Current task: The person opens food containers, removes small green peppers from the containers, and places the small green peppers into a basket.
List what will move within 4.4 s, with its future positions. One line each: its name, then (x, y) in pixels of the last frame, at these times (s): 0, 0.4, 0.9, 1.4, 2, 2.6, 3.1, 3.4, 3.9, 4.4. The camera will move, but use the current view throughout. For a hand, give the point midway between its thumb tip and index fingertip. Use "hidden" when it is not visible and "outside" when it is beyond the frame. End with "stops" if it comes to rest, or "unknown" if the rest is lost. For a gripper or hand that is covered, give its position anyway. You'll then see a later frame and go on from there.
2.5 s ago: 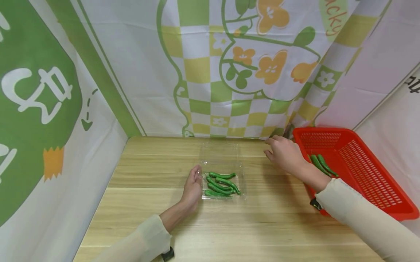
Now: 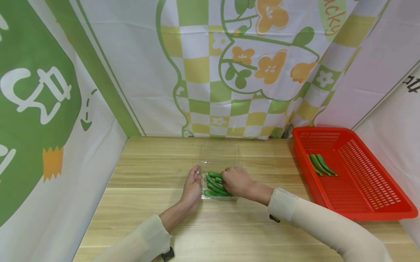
small green pepper: (219, 180) (218, 181) hidden hidden hidden (221, 169) (232, 161) (243, 153) (271, 137) (297, 129)
right hand: (220, 181) (219, 181) (220, 179) (220, 178) (219, 176) (223, 172) (230, 164) (240, 157) (268, 142) (294, 134)

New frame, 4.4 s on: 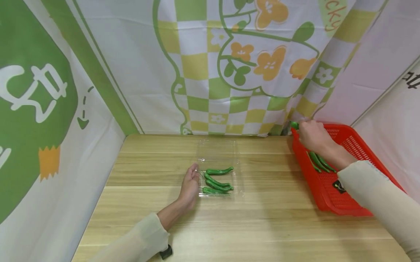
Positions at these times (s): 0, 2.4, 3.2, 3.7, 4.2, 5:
small green pepper: (296, 126) (328, 156) (329, 159) stops
right hand: (294, 132) (322, 157) unknown

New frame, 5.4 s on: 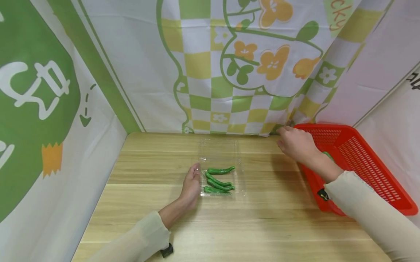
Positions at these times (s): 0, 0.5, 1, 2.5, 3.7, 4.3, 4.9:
small green pepper: (218, 186) (218, 186) (218, 186) (212, 183) (211, 179) (213, 175) (214, 172)
right hand: (272, 138) (253, 148) (235, 159) (212, 185) (210, 180) (214, 180) (216, 179)

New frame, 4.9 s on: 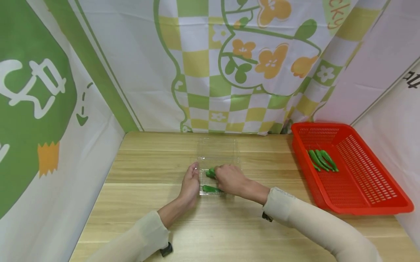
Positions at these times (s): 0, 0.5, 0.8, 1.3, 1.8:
small green pepper: (213, 171) (216, 168) (219, 166) (235, 157) (260, 142)
right hand: (215, 178) (217, 175) (218, 171) (231, 162) (257, 148)

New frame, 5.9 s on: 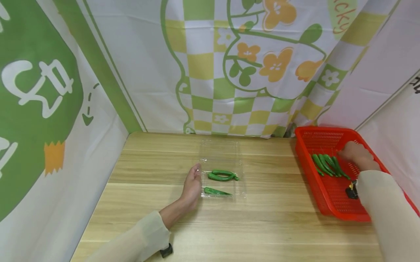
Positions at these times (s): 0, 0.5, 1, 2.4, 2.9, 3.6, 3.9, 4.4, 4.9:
right hand: (332, 155) (326, 145) (310, 140) (248, 150) (232, 160) (216, 177) (212, 184) (209, 188) (209, 189)

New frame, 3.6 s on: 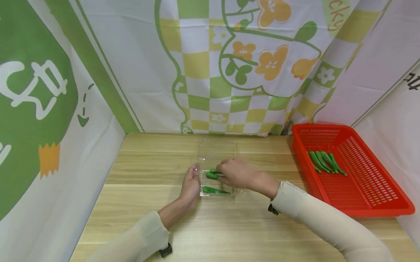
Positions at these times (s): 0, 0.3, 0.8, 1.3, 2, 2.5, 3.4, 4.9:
small green pepper: (213, 191) (213, 191) (209, 190) (210, 187) (212, 186) (216, 180) (226, 164) (303, 133)
right hand: (213, 176) (210, 183) (207, 187) (207, 188) (210, 186) (213, 183) (218, 167) (292, 138)

